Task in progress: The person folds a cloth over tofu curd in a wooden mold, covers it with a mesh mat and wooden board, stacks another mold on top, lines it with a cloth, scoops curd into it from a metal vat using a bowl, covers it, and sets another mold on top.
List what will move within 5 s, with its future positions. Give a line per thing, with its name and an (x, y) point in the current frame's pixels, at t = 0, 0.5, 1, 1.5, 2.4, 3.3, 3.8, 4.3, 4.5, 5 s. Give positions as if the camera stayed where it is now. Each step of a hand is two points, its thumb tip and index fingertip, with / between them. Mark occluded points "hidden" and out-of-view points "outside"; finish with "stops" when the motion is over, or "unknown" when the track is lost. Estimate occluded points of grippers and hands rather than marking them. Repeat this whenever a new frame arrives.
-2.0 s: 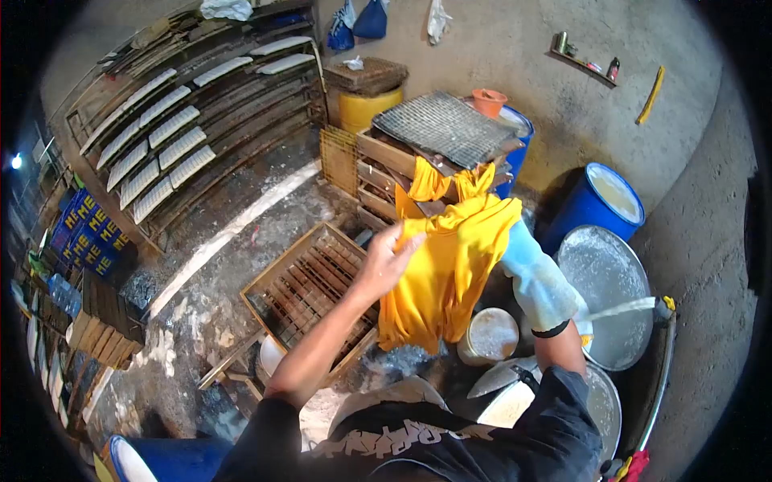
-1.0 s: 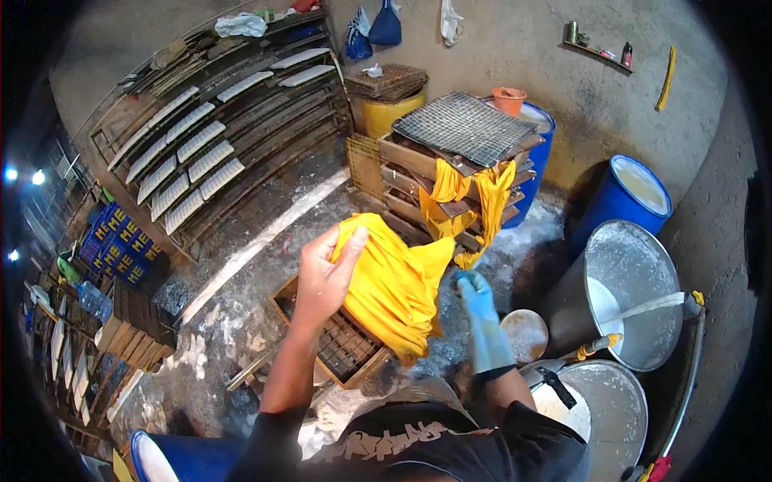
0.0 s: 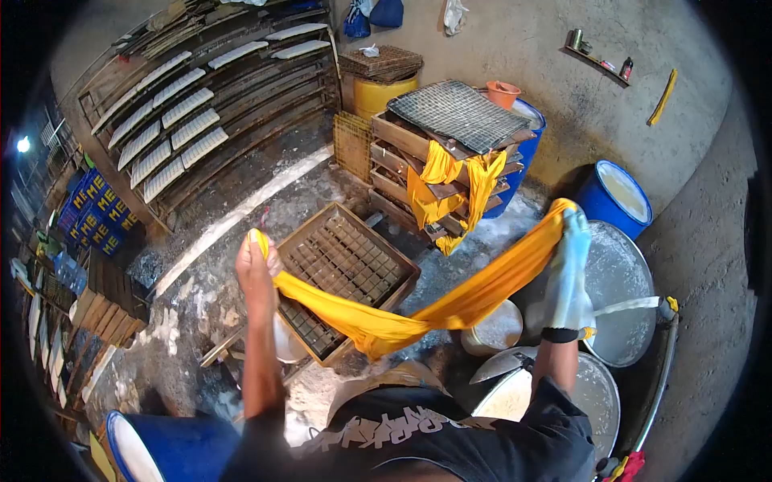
yellow cloth: (416, 323) (489, 298) (419, 269) (293, 183) (272, 291) (260, 192) (298, 248) (338, 291) stops
left hand: (248, 241)/(267, 248) (348, 342)/(344, 303) (484, 203)/(490, 191) outside unknown
right hand: (569, 208)/(565, 202) (586, 141)/(575, 135) (484, 203)/(483, 156) (393, 325)/(387, 315) (572, 126)/(561, 119) outside (334, 118)/(333, 115) (339, 218)/(336, 218) (331, 229)/(332, 230) (381, 250)/(384, 251)

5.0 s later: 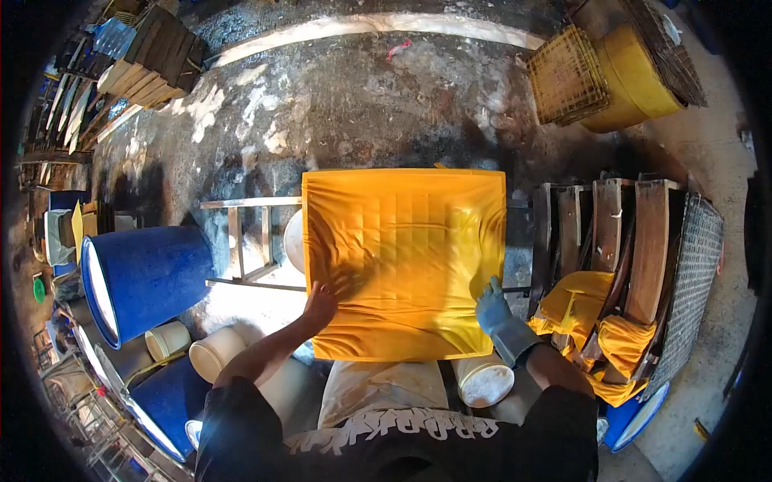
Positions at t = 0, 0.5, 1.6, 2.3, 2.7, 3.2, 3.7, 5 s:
yellow cloth: (404, 265) (402, 259) (407, 233) stops
metal scoop bowl with black handle: hidden hidden (450, 429) (414, 451) (377, 449) (386, 401) (386, 427) (409, 298)
left hand: (334, 302)/(333, 298) (363, 351)/(361, 343) (328, 356)/(325, 352) (396, 444)/(393, 438) (385, 447)/(381, 441) (399, 461)/(393, 453) (390, 451)/(386, 449) (264, 319)/(270, 316)
right hand: (484, 307)/(486, 306) (461, 345)/(462, 343) (439, 481)/(443, 481) (386, 478)/(382, 479) (367, 467)/(364, 463) (372, 441)/(367, 438) (368, 471)/(364, 472) (358, 410)/(354, 419)

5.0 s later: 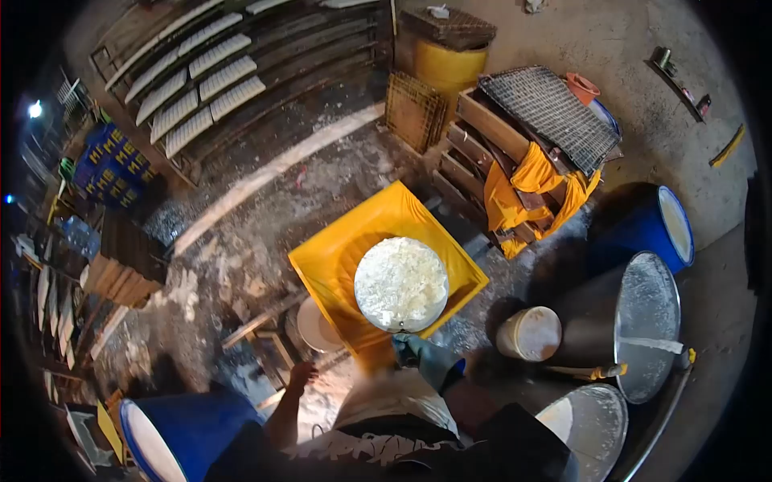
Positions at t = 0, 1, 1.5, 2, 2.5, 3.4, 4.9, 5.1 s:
metal scoop bowl with black handle: (401, 284) (588, 456) (554, 464) (559, 423) (587, 441) (441, 317) outside (534, 477)
left hand: (311, 363)/(316, 363) (409, 359)/(404, 360) (503, 404)/(492, 402) (507, 410)/(498, 408) (459, 395)/(459, 396) (332, 365)/(333, 368) (489, 381)/(484, 381) (519, 394)/(510, 390)
right hand: (406, 339)/(409, 348) (552, 457)/(549, 460) (535, 462)/(535, 462) (538, 434)/(537, 438) (568, 470)/(562, 474) (445, 378)/(445, 382) (527, 461)/(527, 461) (535, 455)/(534, 455)

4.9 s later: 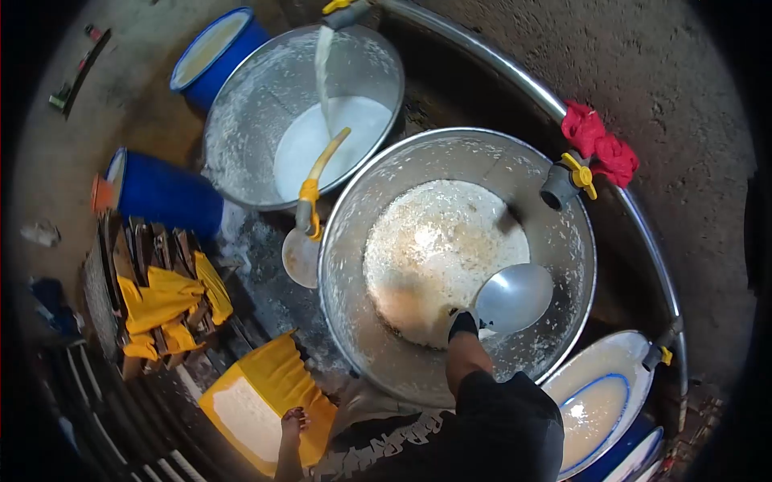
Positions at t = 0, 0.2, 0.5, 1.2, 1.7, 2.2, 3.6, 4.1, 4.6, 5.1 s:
metal scoop bowl with black handle: (513, 299) (509, 254) (480, 225) (395, 295) (270, 407) (235, 449) (497, 332) (497, 249) (453, 250) (292, 383)
left hand: (298, 410)/(303, 409) (305, 391)/(307, 391) (295, 384)/(303, 388) (309, 415)/(313, 411) (329, 464)/(334, 461) outside/(332, 480) (298, 391)/(301, 391) (313, 369)/(313, 372) (312, 394)/(317, 393) (293, 452)/(289, 453)
right hand: (465, 291)/(463, 296) (470, 261)/(468, 265) (466, 257)/(468, 262) (423, 359)/(430, 363) (319, 438)/(322, 441) (263, 455)/(266, 457) (455, 310)/(451, 310) (470, 274)/(472, 281) (454, 309)/(458, 313) (346, 421)/(350, 426)

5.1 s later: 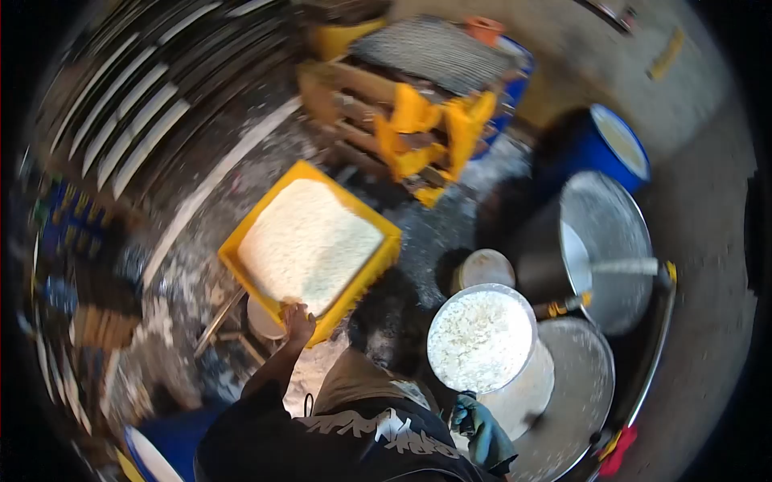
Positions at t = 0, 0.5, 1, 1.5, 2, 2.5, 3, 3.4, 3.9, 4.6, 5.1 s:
metal scoop bowl with black handle: (481, 339) (311, 259) (344, 207) (554, 332) (530, 429) (474, 416) (506, 403) (514, 391) (414, 319) (286, 239) (483, 216)
left hand: (311, 314)/(303, 306) (276, 321)/(263, 304) (276, 319)/(266, 303) (313, 297)/(309, 295) (454, 342)/(446, 340) (478, 349)/(464, 344) (447, 349)/(439, 346) (347, 342)/(345, 342) (274, 329)/(278, 333) (286, 323)/(283, 322) (279, 318)/(273, 315)
right hand: (461, 395)/(460, 401) (334, 311)/(331, 321) (362, 242)/(365, 244) (507, 354)/(507, 358) (518, 457)/(516, 458) (476, 444)/(473, 445) (497, 443)/(494, 447) (492, 443)/(494, 448) (418, 391)/(422, 395) (300, 280)/(302, 286) (463, 273)/(471, 275)

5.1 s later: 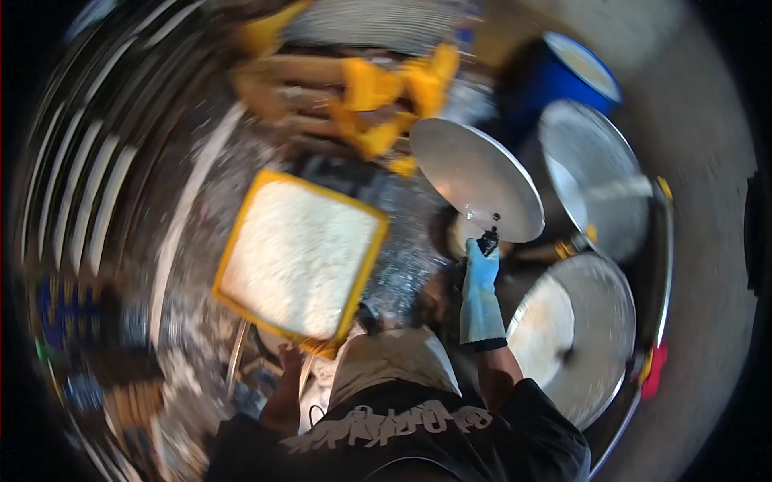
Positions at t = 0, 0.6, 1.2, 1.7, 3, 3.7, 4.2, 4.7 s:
metal scoop bowl with black handle: (476, 180) (565, 375) (506, 351) (539, 344) (288, 268) (527, 195) (577, 365) (523, 336)
left hand: (294, 338)/(288, 337) (445, 316)/(438, 319) (478, 325)/(468, 323) (453, 328)/(448, 330) (302, 344)/(286, 336) (307, 338)/(288, 336) (426, 314)/(421, 314) (479, 329)/(469, 326)
right hand: (471, 244)/(479, 243) (548, 397)/(545, 396) (509, 381)/(506, 384) (532, 387)/(533, 393) (325, 310)/(331, 316) (507, 256)/(512, 253) (550, 381)/(548, 384) (517, 362)/(517, 365)

